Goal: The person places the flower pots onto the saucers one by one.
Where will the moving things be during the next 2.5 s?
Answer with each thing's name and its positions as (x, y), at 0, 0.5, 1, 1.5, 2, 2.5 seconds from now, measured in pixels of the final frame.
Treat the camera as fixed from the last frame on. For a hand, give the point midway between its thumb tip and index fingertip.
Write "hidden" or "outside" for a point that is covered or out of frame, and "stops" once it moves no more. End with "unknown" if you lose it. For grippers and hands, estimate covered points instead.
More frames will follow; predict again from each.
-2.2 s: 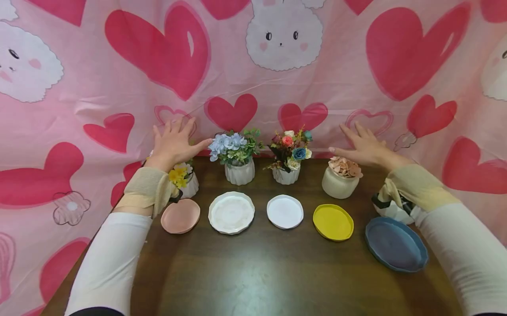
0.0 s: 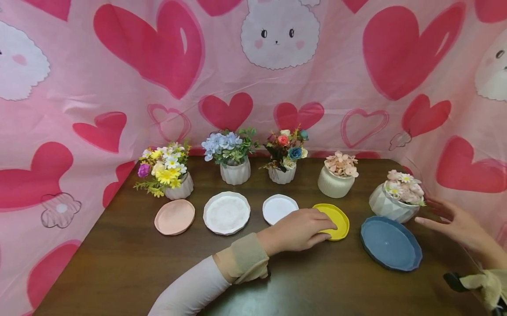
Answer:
blue saucer: (391, 243) (391, 243) (391, 243) (390, 243) (383, 245) (375, 248)
left hand: (335, 236) (361, 252) (374, 265) (371, 262) (360, 262) (347, 261)
right hand: (426, 207) (415, 209) (409, 201) (406, 198) stops

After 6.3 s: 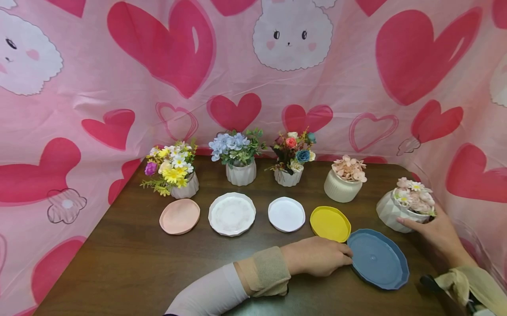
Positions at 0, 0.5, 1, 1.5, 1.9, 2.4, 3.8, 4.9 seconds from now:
white faceted pot with pink flowers and daisies: (405, 206) (405, 207) (405, 207) (407, 206) (408, 206) (410, 207) (410, 213) (408, 220)
right hand: (413, 204) (414, 206) (413, 205) (415, 207) (417, 207) (419, 208) (421, 215) (420, 222)

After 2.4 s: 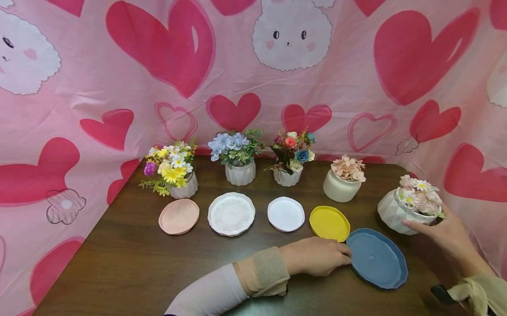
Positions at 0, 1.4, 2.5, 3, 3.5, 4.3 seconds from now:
white faceted pot with pink flowers and daisies: (409, 206) (409, 212) (407, 219) (408, 222) (407, 226) (405, 230)
right hand: (418, 208) (419, 214) (419, 222) (420, 226) (419, 230) (419, 233)

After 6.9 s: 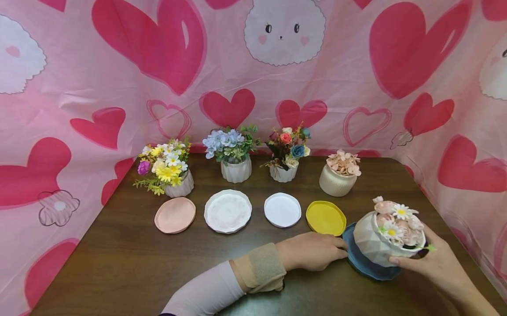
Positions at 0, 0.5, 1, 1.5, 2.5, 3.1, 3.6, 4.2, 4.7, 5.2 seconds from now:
white faceted pot with pink flowers and daisies: (389, 234) (387, 235) (386, 237) (382, 239) (379, 242) (379, 242) stops
right hand: (401, 239) (401, 241) (399, 241) (397, 245) (393, 245) (391, 244) (389, 246) stops

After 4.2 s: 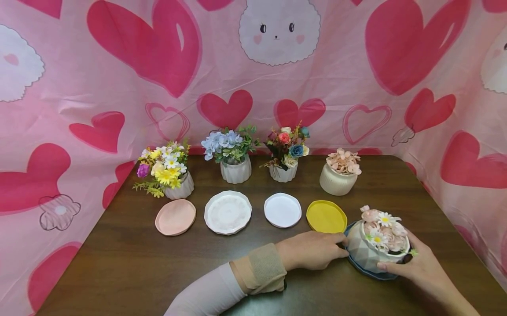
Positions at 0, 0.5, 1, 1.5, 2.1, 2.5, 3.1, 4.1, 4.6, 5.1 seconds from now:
blue saucer: (372, 261) (371, 260) (370, 260) (370, 260) (371, 261) (372, 263) (372, 262) (372, 261) (374, 260) (384, 254)
white faceted pot with pink flowers and daisies: (378, 242) (377, 243) (377, 243) (377, 243) (378, 243) (378, 244) (378, 243) (378, 243) (379, 243) (389, 237)
left hand: (345, 261) (344, 261) (344, 261) (344, 261) (342, 261) (343, 262) (342, 262) (342, 262) (346, 262) (356, 259)
right hand: (390, 245) (390, 245) (390, 246) (390, 244) (389, 245) (394, 244) (407, 253) (409, 252) (411, 253) (423, 246)

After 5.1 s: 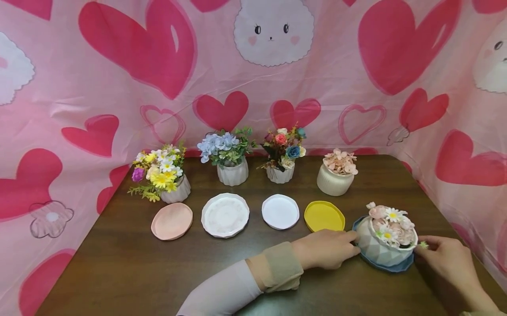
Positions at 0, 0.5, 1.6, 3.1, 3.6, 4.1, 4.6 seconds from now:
blue saucer: (383, 254) (392, 246) (395, 238) (409, 249) stops
white faceted pot with pink flowers and daisies: (387, 236) (396, 229) (402, 223) stops
left hand: (355, 259) (366, 252) (374, 248) (317, 239) (312, 240) stops
right hand: (420, 244) (431, 237) (437, 228) (376, 202) (345, 191) (346, 186) (344, 179)

